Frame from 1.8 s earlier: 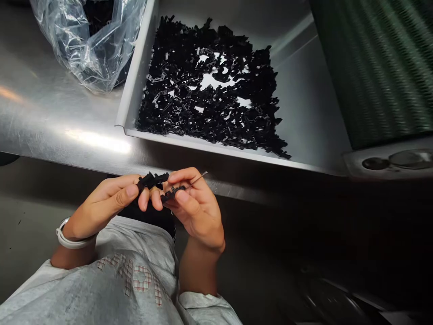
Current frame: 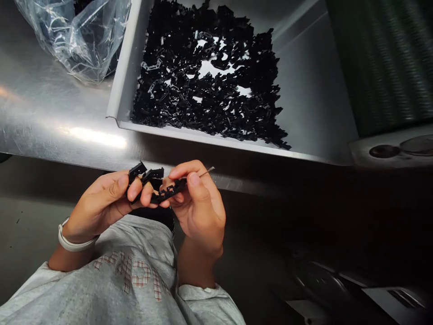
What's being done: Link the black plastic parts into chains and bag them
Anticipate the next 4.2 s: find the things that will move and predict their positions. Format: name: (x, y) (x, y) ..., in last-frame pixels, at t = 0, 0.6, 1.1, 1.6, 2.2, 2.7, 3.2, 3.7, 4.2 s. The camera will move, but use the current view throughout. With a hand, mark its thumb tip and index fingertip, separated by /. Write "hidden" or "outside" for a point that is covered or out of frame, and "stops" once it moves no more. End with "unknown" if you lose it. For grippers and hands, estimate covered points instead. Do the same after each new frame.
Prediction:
bunch of black plastic parts: (156, 184) (160, 184) (158, 197) (162, 187) (155, 190) (160, 199) (173, 197) (173, 198) (168, 194)
thin metal pick tool: (204, 173) (210, 179) (196, 182) (200, 179) (185, 172) (189, 183) (205, 178) stops
left hand: (136, 177)/(126, 203) (143, 178)/(128, 205) (143, 215)/(145, 235) (136, 173)/(142, 195) (144, 182)/(152, 200) (149, 205)/(154, 214) (159, 193)/(157, 208) (163, 193)/(163, 207) (157, 190)/(158, 207)
right hand: (190, 170)/(170, 179) (194, 175)/(174, 183) (173, 180)/(161, 180) (173, 177)/(165, 184) (164, 174)/(158, 183) (172, 183)/(156, 181) (191, 178)/(180, 181) (182, 177)/(180, 182) (189, 175)/(176, 179)

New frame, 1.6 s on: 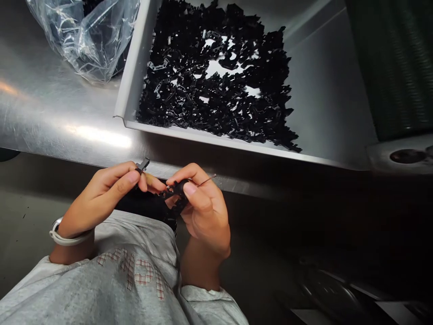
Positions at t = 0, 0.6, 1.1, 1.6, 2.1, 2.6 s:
bunch of black plastic parts: (168, 188) (160, 190) (165, 200) (178, 198) (178, 199) (173, 195)
thin metal pick tool: (206, 181) (191, 173) (195, 184) (212, 180) stops
left hand: (142, 173)/(146, 195) (150, 182)/(157, 200) (154, 205)/(159, 215) (164, 193)/(162, 208) (168, 193)/(168, 208) (163, 190)/(162, 207)
right hand: (179, 178)/(170, 185) (170, 174)/(163, 183) (178, 184)/(160, 182) (196, 179)/(185, 182) (187, 178)/(185, 183) (195, 176)/(181, 179)

